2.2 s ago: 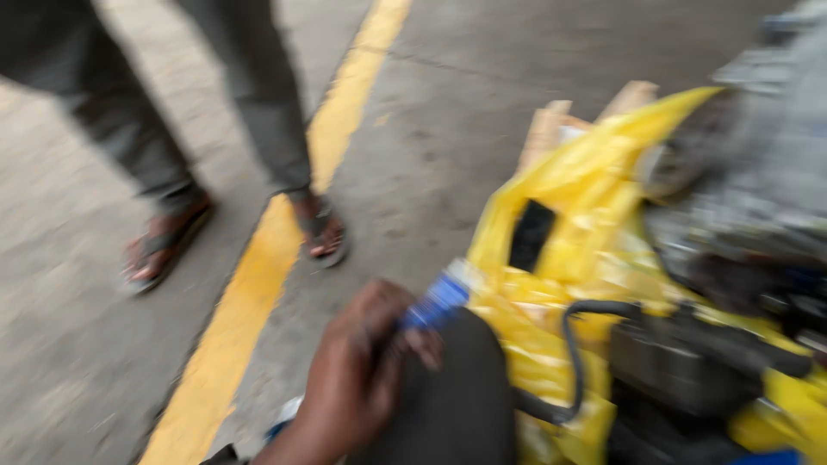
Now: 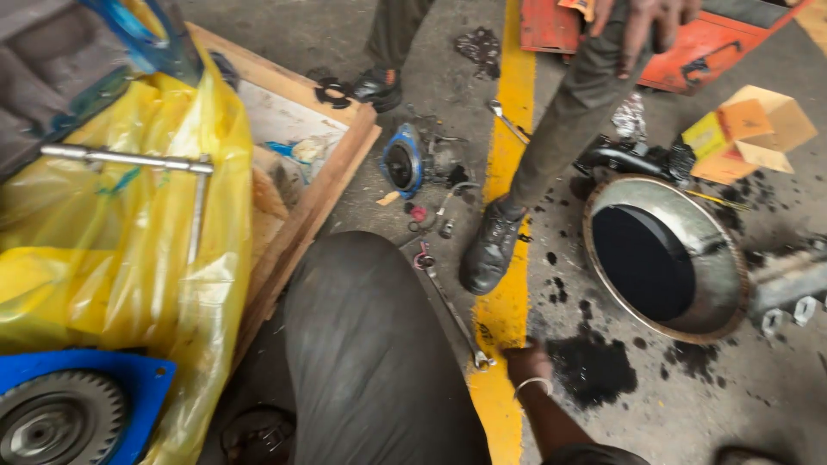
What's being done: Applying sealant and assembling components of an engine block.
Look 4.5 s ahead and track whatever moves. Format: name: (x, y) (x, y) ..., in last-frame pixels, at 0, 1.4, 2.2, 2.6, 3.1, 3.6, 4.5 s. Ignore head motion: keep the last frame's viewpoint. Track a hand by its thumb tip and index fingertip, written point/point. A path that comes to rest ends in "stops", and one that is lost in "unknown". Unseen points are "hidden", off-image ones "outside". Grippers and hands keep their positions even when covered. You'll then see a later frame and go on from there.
right hand: (504, 344)/(527, 337) (98, 458)/(37, 432) outside outside outside outside outside

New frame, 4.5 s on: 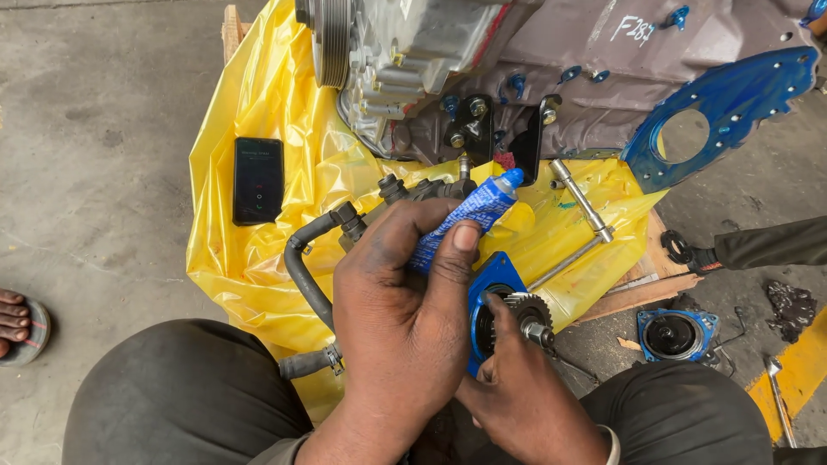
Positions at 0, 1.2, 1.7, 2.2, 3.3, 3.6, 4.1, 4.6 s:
blue sealant tube: (470, 217) (474, 217) (473, 219) (477, 217) (485, 218) (485, 217) (488, 220) (496, 227)
left hand: (467, 225)/(463, 221) (471, 225)/(467, 218) (471, 229)/(467, 222) (472, 228)/(468, 221) (483, 231)/(475, 220) (480, 228)/(475, 218) (484, 233)/(480, 222) (492, 237)/(486, 232)
right hand: (450, 375)/(494, 297) (445, 442)/(490, 333) (439, 405)/(484, 304) (465, 460)/(494, 349) (459, 433)/(481, 328) (475, 446)/(483, 349) (451, 437)/(474, 329) (509, 462)/(503, 367)

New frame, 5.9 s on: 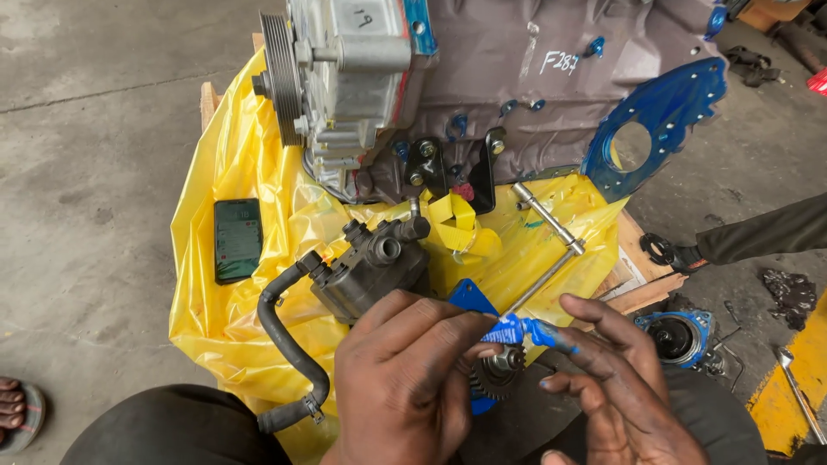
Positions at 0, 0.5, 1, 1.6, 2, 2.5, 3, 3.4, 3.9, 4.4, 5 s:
blue sealant tube: (501, 332) (404, 275) (347, 266) (320, 260) (319, 257) (322, 260) (322, 260) (321, 259) (315, 261) (315, 260) (322, 260)
left hand: (465, 348)/(480, 319) (400, 284)/(393, 277) (344, 278)/(333, 272) (320, 274)/(304, 265) stops
right hand: (555, 423)/(563, 338) (534, 306)/(486, 305) (485, 272)/(472, 305) (479, 271)/(489, 319) (443, 313)/(457, 348) (477, 294)/(480, 319) (431, 401)/(428, 375) (445, 364)/(452, 354) (448, 409)/(450, 380) (436, 386)/(441, 367) (436, 377)/(436, 361)

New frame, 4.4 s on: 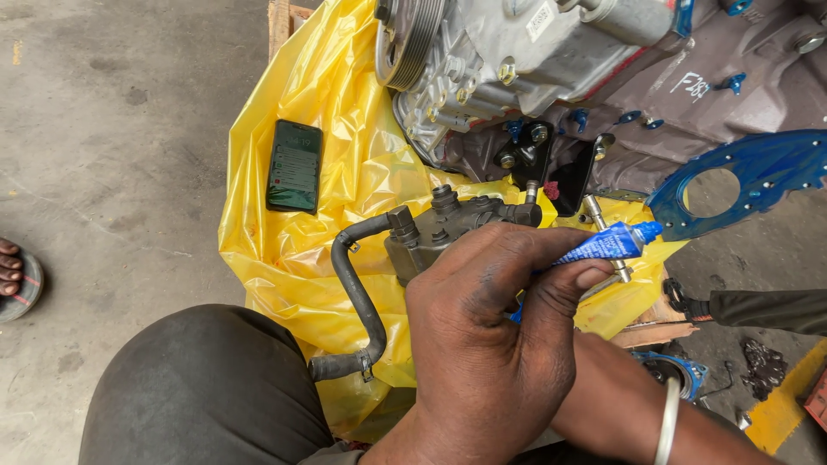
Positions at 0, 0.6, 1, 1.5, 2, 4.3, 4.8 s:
blue sealant tube: (609, 244) (615, 246) (604, 250) (607, 276) (678, 373) hidden hidden
left hand: (600, 257)/(584, 248) (601, 261)/(588, 247) (594, 264)/(583, 250) (616, 287)/(611, 267) (670, 380)/(672, 359) unknown
right hand: (519, 384)/(518, 364) (521, 375)/(514, 357) (511, 461)/(524, 435) outside/(539, 427) outside/(693, 373) (589, 381)/(540, 344) (533, 418)/(518, 378)

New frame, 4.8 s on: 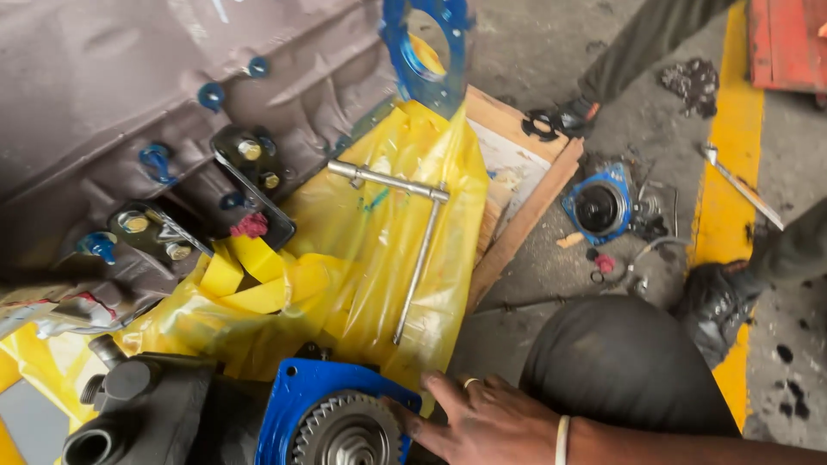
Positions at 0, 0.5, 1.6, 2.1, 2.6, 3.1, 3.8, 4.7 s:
right hand: (451, 453)/(416, 415) outside/(427, 445) (449, 462)/(414, 378) outside/(369, 419) outside/(374, 420) outside/(391, 426) outside outside/(442, 455)

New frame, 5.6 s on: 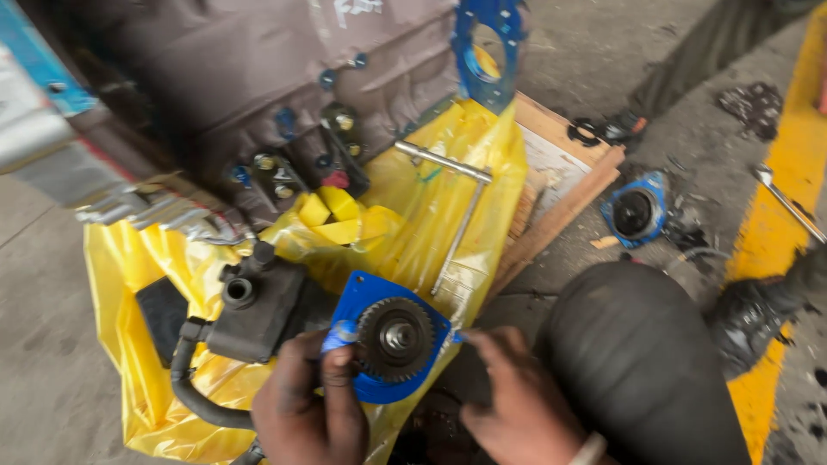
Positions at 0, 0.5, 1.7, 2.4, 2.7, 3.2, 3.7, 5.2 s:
blue sealant tube: (339, 340) (319, 343) (320, 343) (319, 343) (325, 343) (384, 356) (404, 366) (244, 343)
left hand: (344, 342)/(349, 348) (320, 345)/(326, 347) (319, 343)/(325, 339) (321, 343)/(328, 343) (325, 348)/(328, 346) (372, 358)/(365, 359) (392, 373)/(384, 356) (247, 342)/(241, 347)
right hand: (472, 407)/(461, 327) (450, 411)/(439, 326) outside/(430, 361) (446, 440)/(432, 347) outside/(427, 368) (536, 442)/(491, 341) (485, 463)/(448, 348) (440, 462)/(441, 346)

